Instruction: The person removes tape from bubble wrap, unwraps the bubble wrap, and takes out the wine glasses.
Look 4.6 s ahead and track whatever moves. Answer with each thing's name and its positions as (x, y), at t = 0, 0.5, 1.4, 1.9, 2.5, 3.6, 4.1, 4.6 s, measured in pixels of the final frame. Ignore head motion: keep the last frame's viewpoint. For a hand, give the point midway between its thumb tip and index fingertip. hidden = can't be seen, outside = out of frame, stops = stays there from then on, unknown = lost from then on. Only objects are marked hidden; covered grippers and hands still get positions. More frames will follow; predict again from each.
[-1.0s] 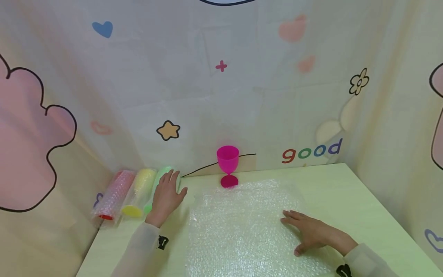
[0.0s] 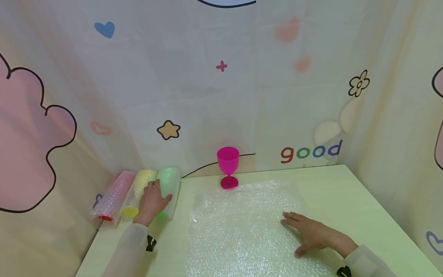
green plastic wine glass: (165, 191) (167, 191) (169, 191) (176, 188) (205, 198) (231, 223) (233, 225) (237, 227)
clear bubble wrap sheet: (167, 192) (169, 193) (171, 192) (178, 190) (205, 200) (233, 224) (235, 226) (239, 229)
left hand: (171, 184) (173, 185) (174, 185) (181, 185) (205, 193) (229, 210) (232, 213) (234, 216)

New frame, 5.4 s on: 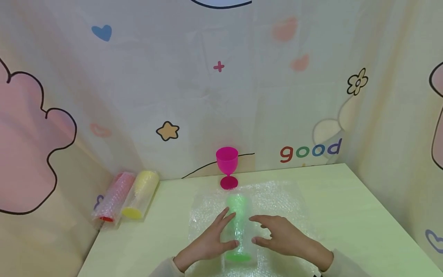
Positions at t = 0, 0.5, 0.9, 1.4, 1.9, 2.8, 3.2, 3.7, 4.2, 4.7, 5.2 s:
right hand: (251, 223) (244, 226) (245, 225) (247, 228) (247, 227) (249, 229) (249, 227) (248, 220) (247, 205) (246, 198) (253, 199)

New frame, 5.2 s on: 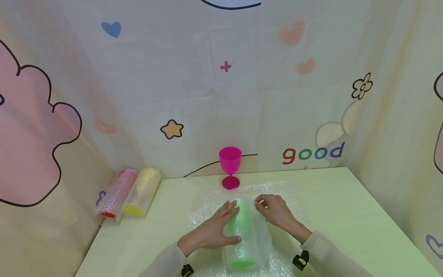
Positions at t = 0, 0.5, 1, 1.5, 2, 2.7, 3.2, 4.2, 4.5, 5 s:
green plastic wine glass: (240, 232) (238, 234) (237, 235) (235, 235) (231, 236) (230, 234) (226, 234) (224, 234) (222, 234) (218, 233)
left hand: (242, 216) (238, 218) (246, 219) (246, 226) (239, 224) (247, 223) (237, 222) (238, 223) (231, 222) (227, 217)
right hand: (255, 199) (260, 202) (254, 199) (256, 200) (263, 202) (257, 198) (266, 198) (252, 219) stops

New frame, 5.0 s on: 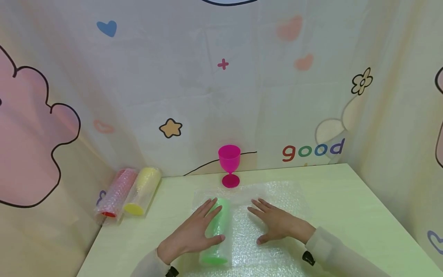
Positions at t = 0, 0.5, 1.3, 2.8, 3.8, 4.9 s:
green plastic wine glass: (217, 232) (217, 232) (201, 230) (198, 230) (188, 232) (187, 232)
clear bubble wrap sheet: (242, 230) (241, 229) (235, 230) (231, 230) (228, 231) (226, 231)
left hand: (226, 216) (232, 220) (204, 220) (197, 221) unknown

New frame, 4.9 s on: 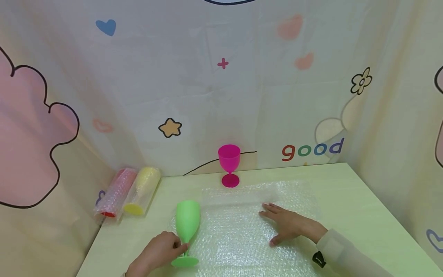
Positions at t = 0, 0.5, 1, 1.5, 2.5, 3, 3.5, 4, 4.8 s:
green plastic wine glass: (187, 232) (187, 232) (184, 230) (177, 223) (185, 177) (193, 162) (202, 160) (206, 162) (207, 167)
left hand: (189, 244) (191, 245) (185, 241) (180, 235) (194, 194) (204, 174) (212, 170) (214, 171) (215, 176)

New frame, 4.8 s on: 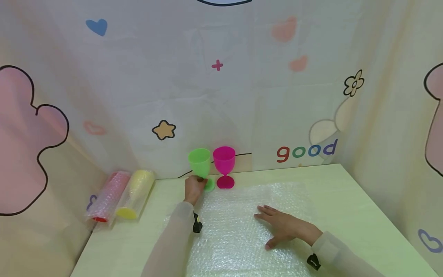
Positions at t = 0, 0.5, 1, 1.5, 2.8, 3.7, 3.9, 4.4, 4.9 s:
bubble-wrapped yellow wine glass: (136, 195) (136, 195) (136, 195) (136, 195) (138, 192) (141, 197) (142, 198) (145, 188) (173, 187)
left hand: (210, 178) (209, 179) (203, 176) (199, 182) (145, 187) (149, 189) (149, 190) (153, 184) (176, 185)

